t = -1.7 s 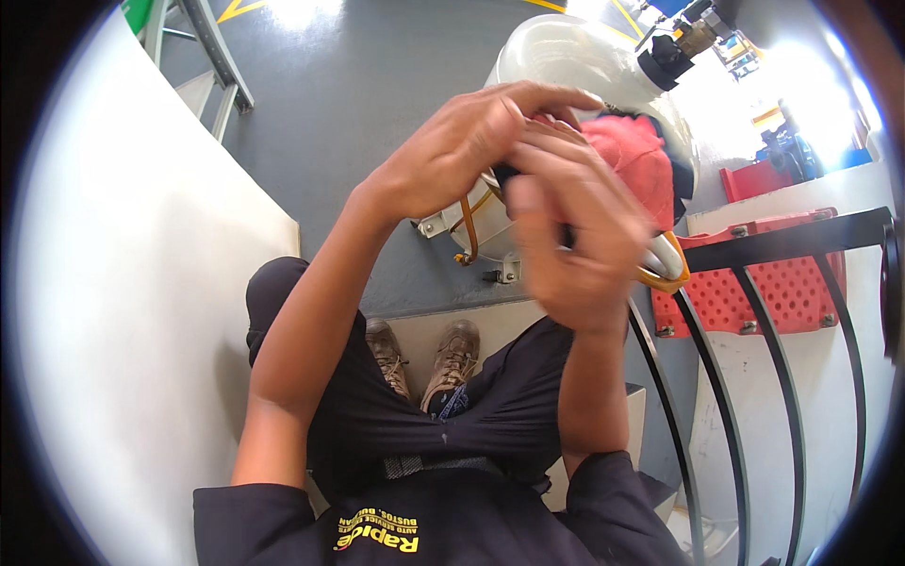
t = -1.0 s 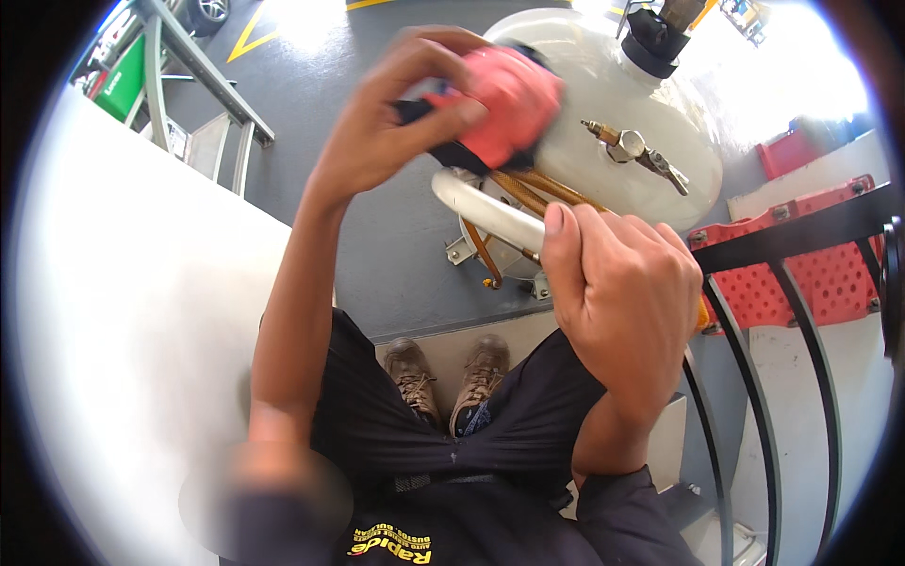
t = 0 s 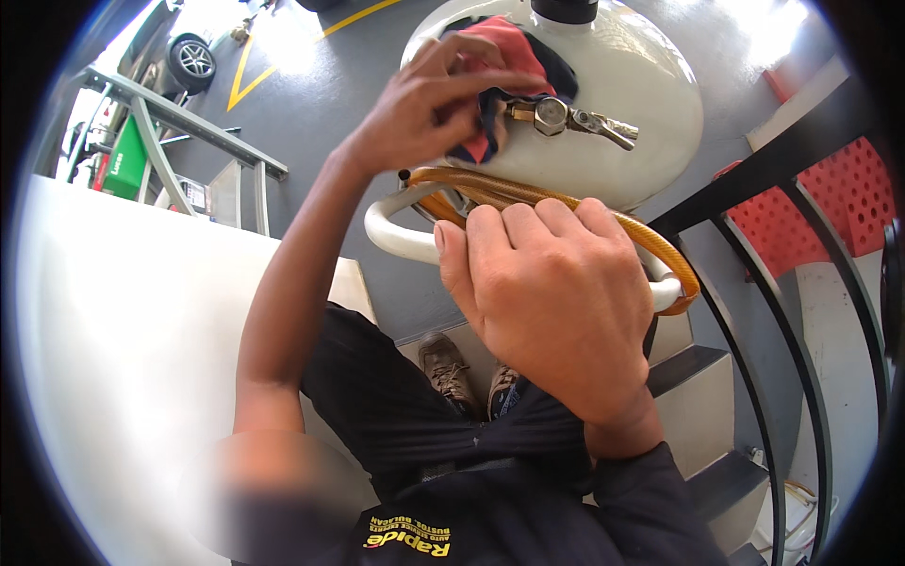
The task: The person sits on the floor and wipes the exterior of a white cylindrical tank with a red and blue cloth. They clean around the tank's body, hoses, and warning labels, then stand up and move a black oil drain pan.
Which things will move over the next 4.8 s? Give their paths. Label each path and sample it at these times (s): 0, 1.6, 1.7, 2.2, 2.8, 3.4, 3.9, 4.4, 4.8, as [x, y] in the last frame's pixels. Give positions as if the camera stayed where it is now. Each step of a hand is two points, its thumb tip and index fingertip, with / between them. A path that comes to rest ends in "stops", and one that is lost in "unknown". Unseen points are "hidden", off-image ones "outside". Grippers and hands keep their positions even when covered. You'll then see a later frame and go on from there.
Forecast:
red and blue cloth: [502, 74] [435, 140] [438, 143] [485, 204] [507, 247] [500, 250] [472, 275] [440, 217] [472, 213]
white cylindrical tank with handle and hoses: [566, 120] [447, 201] [447, 199] [481, 191] [483, 199] [478, 206] [462, 206] [462, 213] [455, 225]
left hand: [471, 99]/[517, 71] [441, 143]/[444, 133] [444, 148]/[449, 138] [484, 207]/[485, 215] [510, 244]/[522, 246] [493, 245]/[511, 247] [469, 274]/[479, 281] [465, 221]/[457, 215] [487, 240]/[473, 212]
right hand: [453, 230]/[505, 259] [486, 215]/[527, 227] [489, 218]/[527, 229] [545, 180]/[592, 220] [536, 173]/[587, 216] [516, 177]/[566, 208] [503, 186]/[552, 223] [499, 202]/[557, 238] [471, 217]/[534, 238]

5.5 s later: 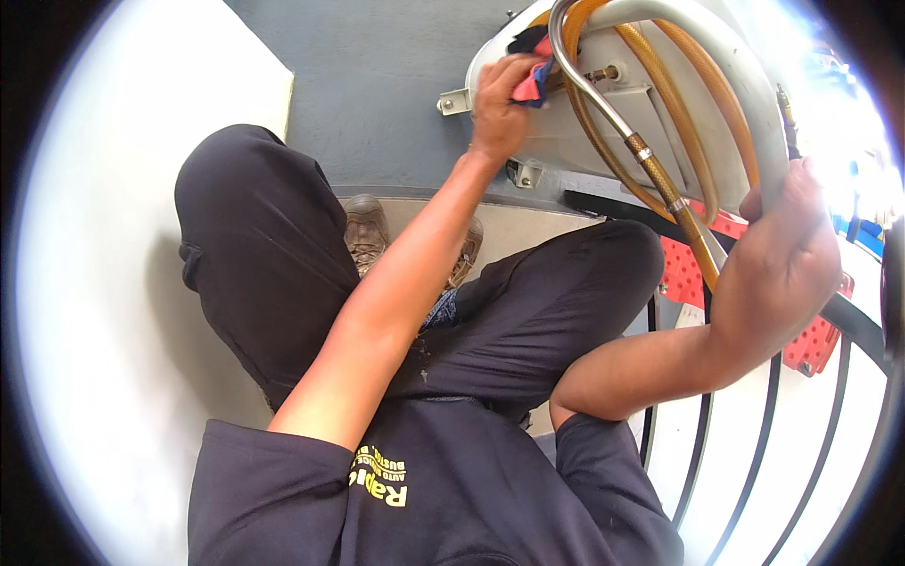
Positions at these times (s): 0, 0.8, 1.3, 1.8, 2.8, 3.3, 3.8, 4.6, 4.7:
red and blue cloth: [533, 68] [564, 68] [563, 66] [566, 68] outside [867, 191] [823, 207] outside outside
white cylindrical tank with handle and hoses: [636, 88] [635, 85] [635, 91] [633, 86] [685, 62] hidden [788, 113] outside outside
left hand: [536, 93]/[539, 72] [583, 94]/[579, 61] [565, 80]/[580, 67] [568, 73]/[577, 67] outside unknown
right hand: [798, 160]/[757, 184] [795, 165]/[753, 190] [793, 154]/[750, 180] [787, 135]/[747, 162] [764, 240]/[746, 220] unknown

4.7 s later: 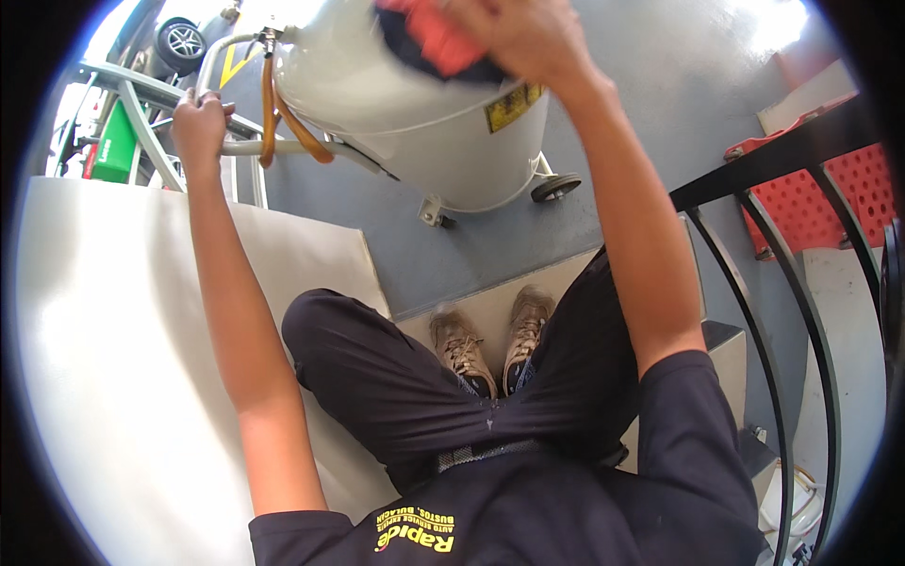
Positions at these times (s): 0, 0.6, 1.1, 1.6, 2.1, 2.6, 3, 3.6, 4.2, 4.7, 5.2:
red and blue cloth: [441, 40] [522, 123] [543, 90] [545, 100] [525, 88] [569, 53] [362, 166] [411, 153] [408, 152] [409, 152] [418, 170]
white cylindrical tank with handle and hoses: [417, 85] [427, 78] [425, 72] [432, 69] [411, 81] stops
yellow and black warning sticker: [537, 91] [537, 91] [537, 91] [537, 91] [537, 91] [537, 91] [537, 91] [526, 69] [523, 89] [534, 94] [513, 66]
left hand: [211, 92]/[206, 90] [307, 85]/[280, 59] [346, 96]/[337, 54] [347, 96]/[340, 53] [332, 107]/[322, 65] [352, 99]/[339, 60] [360, 162]/[383, 153] [423, 146]/[410, 124] [419, 147]/[409, 131] [411, 145]/[421, 135] [436, 145]/[432, 129]
right hand: outside [512, 124]/[526, 104] [553, 94]/[549, 74] [547, 106]/[547, 102] [530, 103]/[527, 96] [599, 32]/[573, 31] [539, 53]/[512, 56] [537, 79]/[541, 78] [507, 110]/[517, 108] [530, 113]/[537, 112] [547, 67]/[526, 50]

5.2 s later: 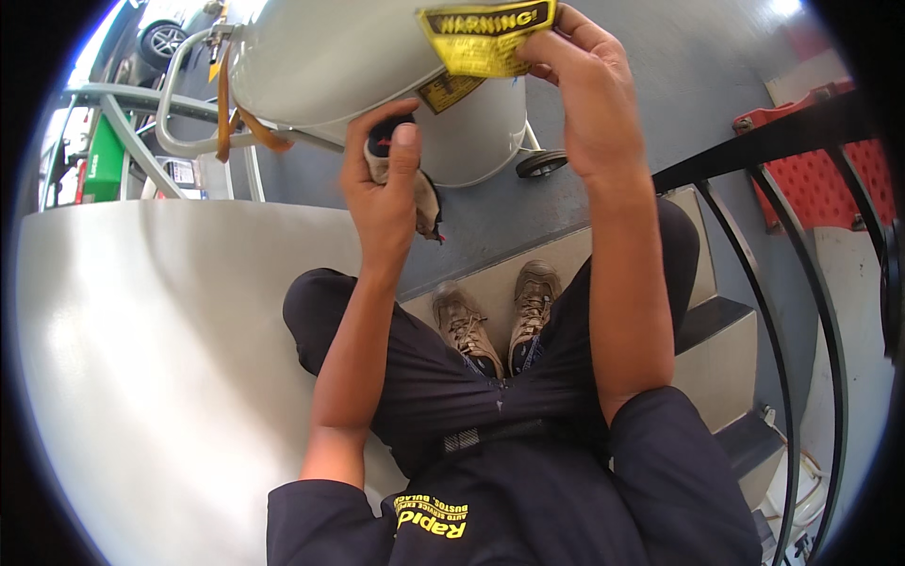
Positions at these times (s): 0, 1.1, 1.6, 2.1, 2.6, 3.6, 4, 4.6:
red and blue cloth: [396, 158] [317, 79] [469, 77] [502, 64] [523, 43] [504, 60] [525, 54] [489, 66]
yellow and black warning sticker: [485, 37] [307, 111] [346, 40] [347, 37] [351, 42] [389, 42] [392, 47] [391, 38]
left hand: [412, 130]/[407, 112] [249, 132]/[239, 70] [296, 72]/[285, 64] [301, 66]/[291, 59] [299, 73]/[274, 71] [345, 65]/[328, 61] [349, 62]/[330, 59] [338, 61]/[314, 62]
right hand: [529, 34]/[505, 18] [400, 122]/[402, 91] [491, 61]/[499, 48] [529, 11]/[531, 9] outside [531, 12]/[539, 16] [532, 19]/[541, 21] [521, 7]/[518, 4]

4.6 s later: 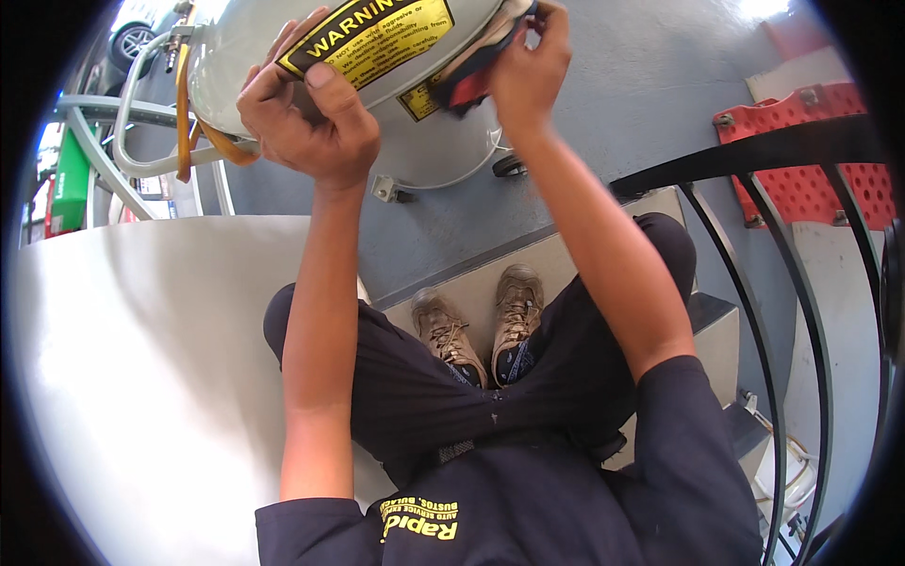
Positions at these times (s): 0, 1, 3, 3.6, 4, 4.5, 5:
red and blue cloth: [475, 68] [472, 61] [473, 70] [494, 82] [493, 74] [491, 69] [475, 62]
yellow and black warning sticker: [371, 37] [360, 40] [361, 54] [403, 133] [410, 116] [411, 112] [402, 115]
left hand: [309, 66]/[281, 68] [302, 71]/[283, 71] [315, 81]/[293, 78] [379, 130]/[376, 116] [380, 129]/[358, 111] [381, 113]/[362, 99] [368, 112]/[366, 96]
right hand: [514, 5]/[510, 0] [490, 43]/[489, 7] [494, 50]/[498, 35] [500, 64]/[505, 59] [499, 69]/[502, 61] [506, 39]/[508, 41] [503, 39]/[511, 19]

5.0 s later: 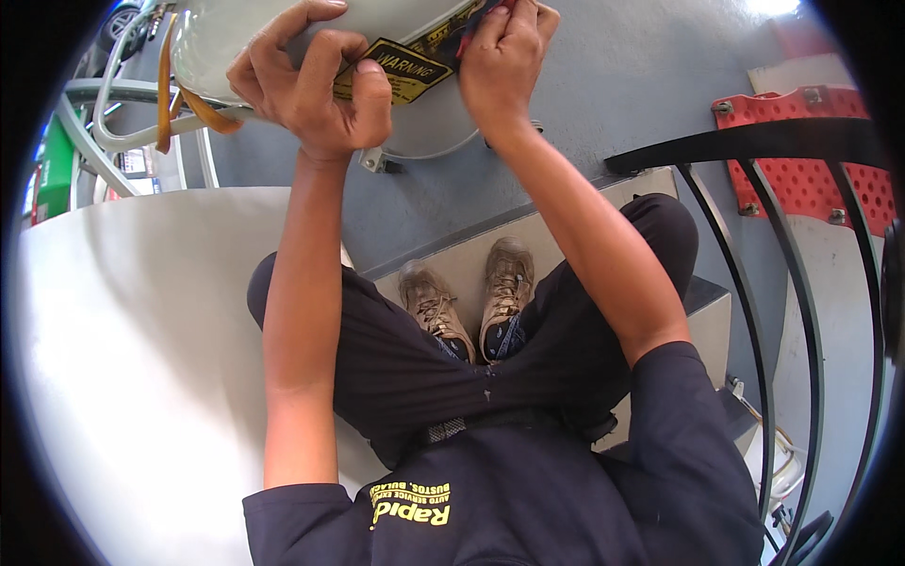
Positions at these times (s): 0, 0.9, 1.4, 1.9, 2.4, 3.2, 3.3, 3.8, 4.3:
red and blue cloth: [478, 25] [492, 26] [502, 28] [499, 35] [502, 21] [506, 53] [502, 23] outside [712, 21]
left hand: [362, 68]/[361, 52] [363, 65]/[362, 49] [363, 62]/[361, 48] [364, 63]/[355, 43] [373, 64]/[369, 56] [370, 61]/[365, 51] [365, 62]/[362, 51] [359, 62]/[355, 52] [618, 447]/[622, 427]
right hand: [510, 4]/outside outside outside/[512, 1] [502, 9]/[506, 10] [507, 9]/[521, 8] [508, 33]/[515, 33] [516, 11]/[518, 11] outside [758, 7]/outside

